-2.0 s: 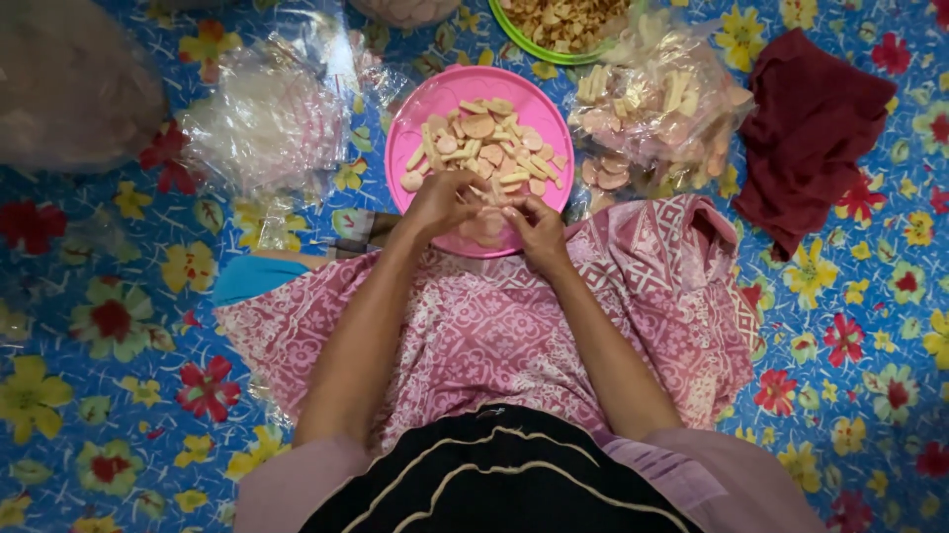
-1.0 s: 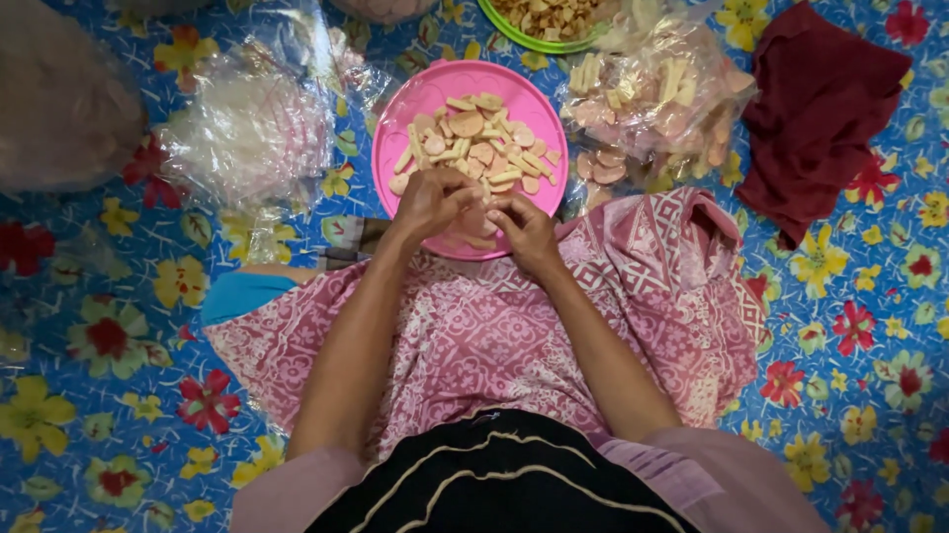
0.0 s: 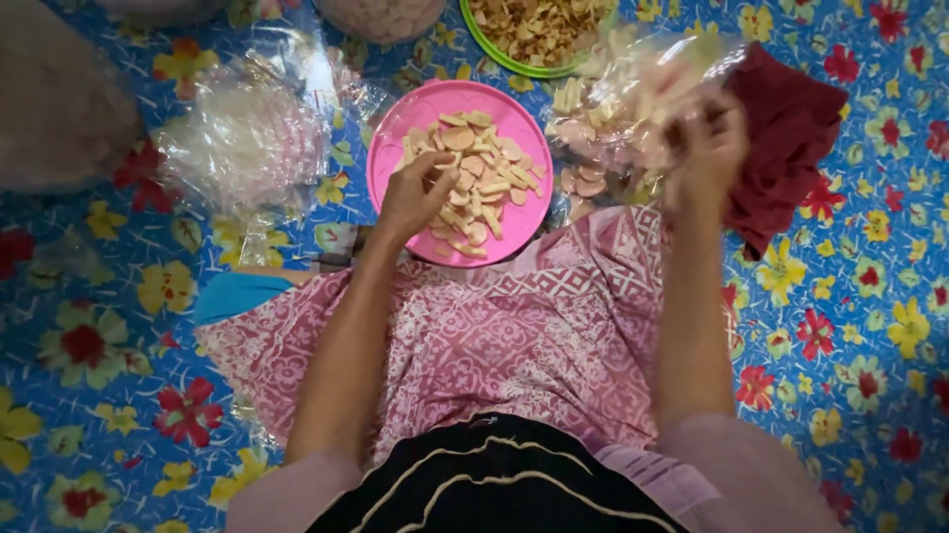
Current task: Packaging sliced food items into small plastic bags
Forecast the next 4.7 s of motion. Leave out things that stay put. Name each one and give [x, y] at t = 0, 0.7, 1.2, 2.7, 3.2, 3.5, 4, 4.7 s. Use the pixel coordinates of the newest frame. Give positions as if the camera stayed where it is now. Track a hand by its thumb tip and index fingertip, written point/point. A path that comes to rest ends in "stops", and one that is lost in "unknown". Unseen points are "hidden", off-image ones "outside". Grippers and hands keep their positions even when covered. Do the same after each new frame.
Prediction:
small clear plastic bag: hidden hidden hidden [417, 170] [480, 232] [492, 208] [501, 208] [507, 202]
left hand: [455, 173]/[456, 160] [443, 177]/[445, 173] [222, 123]/[216, 116] [403, 174]/[411, 136] [470, 239]/[482, 202] [463, 207]/[469, 183] [478, 205]/[478, 180] [487, 201]/[490, 176]
right hand: [685, 107]/[704, 100] [605, 158]/[609, 153] [521, 209]/[522, 198] [518, 208]/[510, 198] [494, 232]/[495, 224] [518, 212]/[518, 211] [527, 206]/[530, 207] [533, 204]/[536, 204]

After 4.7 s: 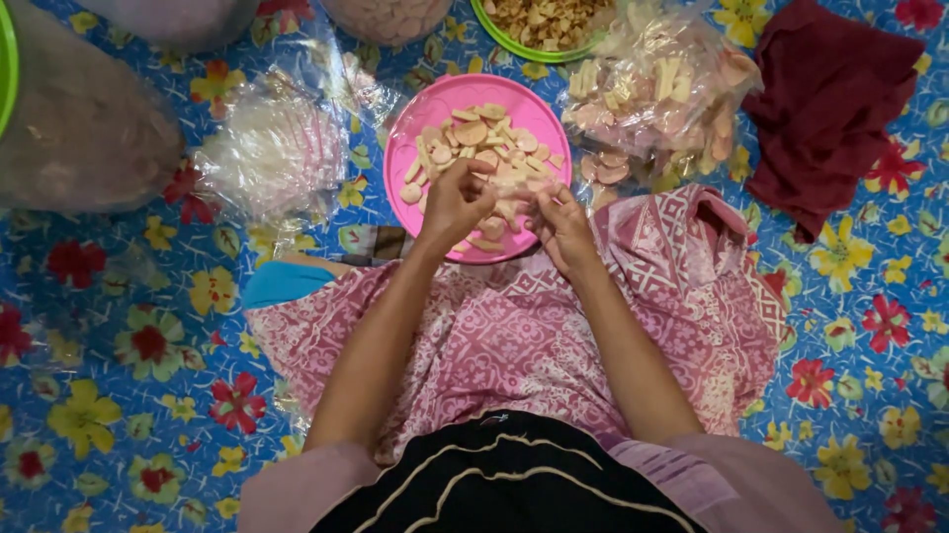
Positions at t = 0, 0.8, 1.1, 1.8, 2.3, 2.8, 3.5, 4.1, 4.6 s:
small clear plastic bag: [512, 195] [506, 200] [499, 195] [510, 218] [505, 220] [500, 220] [501, 210] [423, 146] [426, 152]
left hand: [490, 195]/[492, 170] [490, 184]/[488, 178] [471, 174]/[468, 166] [518, 208]/[517, 199] [506, 202]/[501, 203] [509, 213]/[501, 208] [504, 213]/[504, 192] [424, 144]/[407, 121] [429, 154]/[419, 132]
right hand: [540, 195]/[543, 196] [527, 203]/[531, 204] [528, 202]/[525, 201] [509, 208]/[513, 203] [508, 212]/[512, 210] [519, 227]/[509, 217] [516, 212]/[509, 201] [482, 140]/[483, 122] [472, 144]/[482, 124]

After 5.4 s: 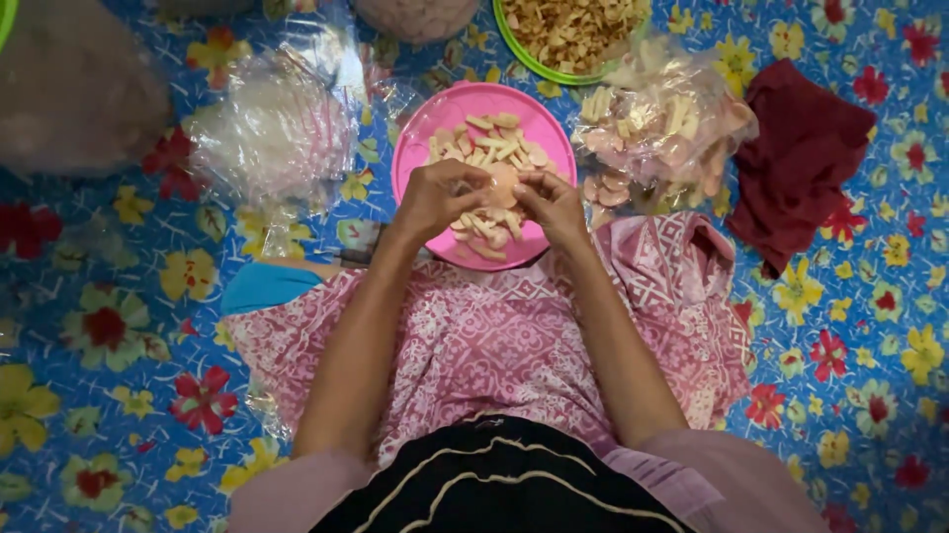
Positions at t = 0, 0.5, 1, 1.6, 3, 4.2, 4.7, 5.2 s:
small clear plastic bag: [498, 192] [491, 203] [494, 221] [496, 216] [796, 181] hidden hidden hidden
bunch of pink sausage slices: [503, 187] [493, 196] [495, 225] [497, 220] [789, 188] hidden hidden hidden
left hand: [487, 203]/[490, 176] [495, 210]/[493, 159] [491, 187]/[491, 187] [508, 195]/[506, 180] [478, 185]/[484, 174] [302, 133]/[302, 125] [307, 129]/[300, 132] [248, 72]/[248, 74]
right hand: [516, 188]/[521, 176] [498, 213]/[508, 176] [509, 216]/[504, 203] [507, 207]/[513, 196] [791, 198]/[806, 191] [540, 207]/[540, 196] stops

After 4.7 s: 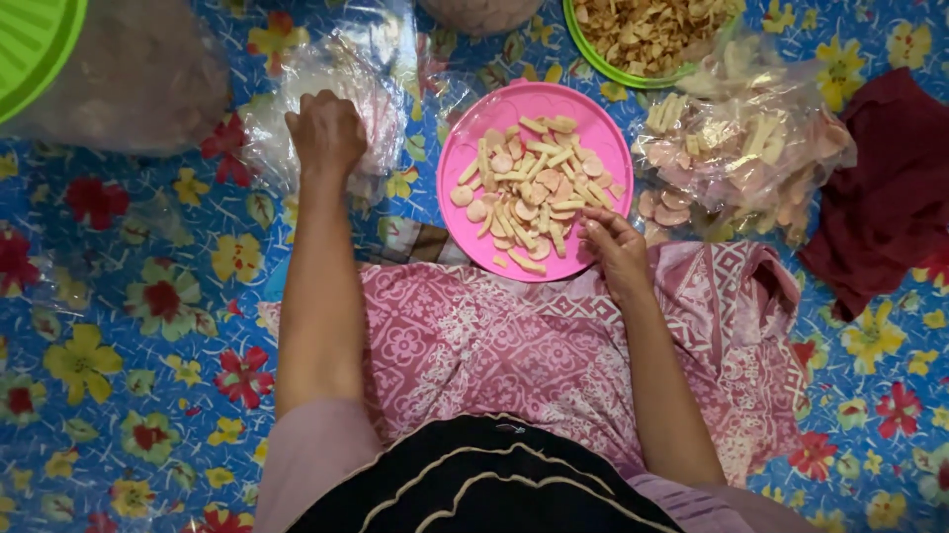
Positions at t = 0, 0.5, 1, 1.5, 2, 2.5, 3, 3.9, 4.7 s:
small clear plastic bag: hidden [314, 48] [530, 223] [538, 220] [572, 211] [571, 220] [571, 241] [570, 244] [552, 200]
left hand: [355, 120]/[347, 123] [297, 69]/[296, 72] [500, 185]/[503, 180] [504, 186]/[507, 185] [385, 147]/[346, 111] [579, 247]/[591, 233] [585, 251]/[582, 234] [573, 262]/[561, 258] [549, 220]/[549, 192]
right hand: [586, 224]/[585, 212] [587, 225]/[587, 212] [599, 225]/[580, 209] [589, 228]/[590, 234] [598, 227]/[594, 211] [587, 227]/[584, 213] [564, 247]/[568, 242] [587, 257]/[571, 255] [573, 229]/[551, 205]

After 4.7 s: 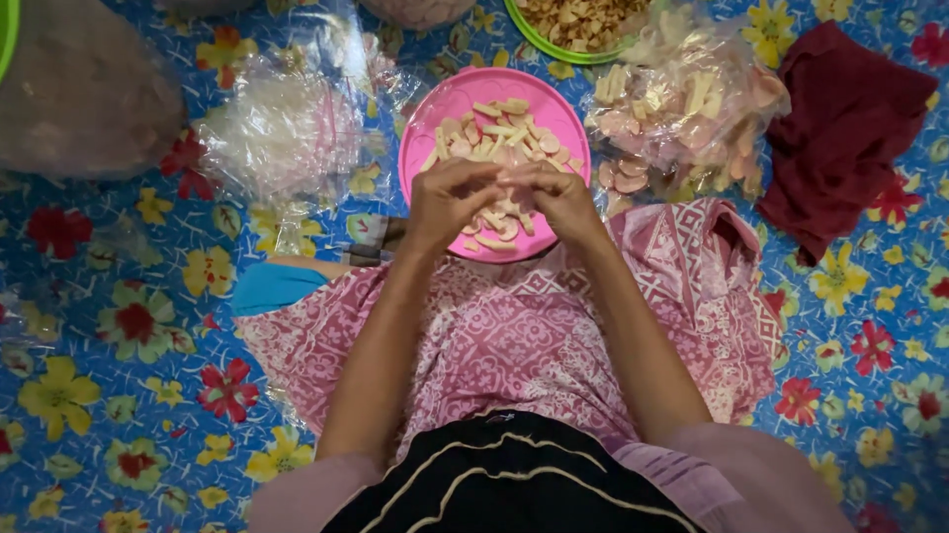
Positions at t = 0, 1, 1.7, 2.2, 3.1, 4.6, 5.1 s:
small clear plastic bag: [506, 175] [443, 149] [441, 150] [479, 183] [506, 222] stops
left hand: [505, 194]/[500, 166] [439, 151]/[425, 129] [437, 154]/[422, 131] [463, 185]/[465, 160] [500, 225]/[509, 199] [489, 212]/[501, 183] [494, 222]/[506, 193]
right hand: [531, 202]/[506, 180] [499, 175]/[495, 161] [484, 177]/[480, 157] [506, 188]/[510, 174] [521, 218]/[524, 201] [534, 218]/[532, 201] [535, 211]/[531, 197]

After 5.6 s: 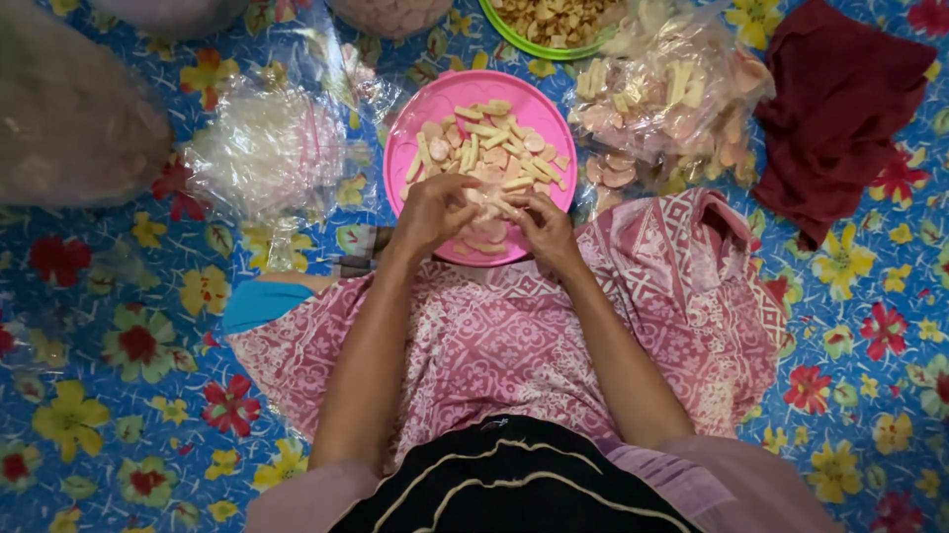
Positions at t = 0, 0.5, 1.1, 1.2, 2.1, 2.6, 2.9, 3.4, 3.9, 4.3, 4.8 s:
left hand: [477, 214]/[483, 186] [484, 218]/[493, 170] [493, 228]/[502, 193] [488, 227]/[501, 189] [479, 207]/[487, 174] [475, 204]/[482, 171] [478, 207]/[485, 172] [482, 216]/[490, 175] [474, 217]/[482, 174] [489, 220]/[494, 157] [490, 212]/[489, 200]
right hand: [510, 209]/[505, 195] [509, 211]/[506, 199] [508, 211]/[510, 203] [514, 208]/[518, 201] [544, 188]/[542, 180] [549, 177]/[554, 169] [526, 192]/[531, 184] [525, 202]/[521, 192] [522, 203]/[518, 193] [514, 202]/[517, 192] [507, 207]/[516, 195]

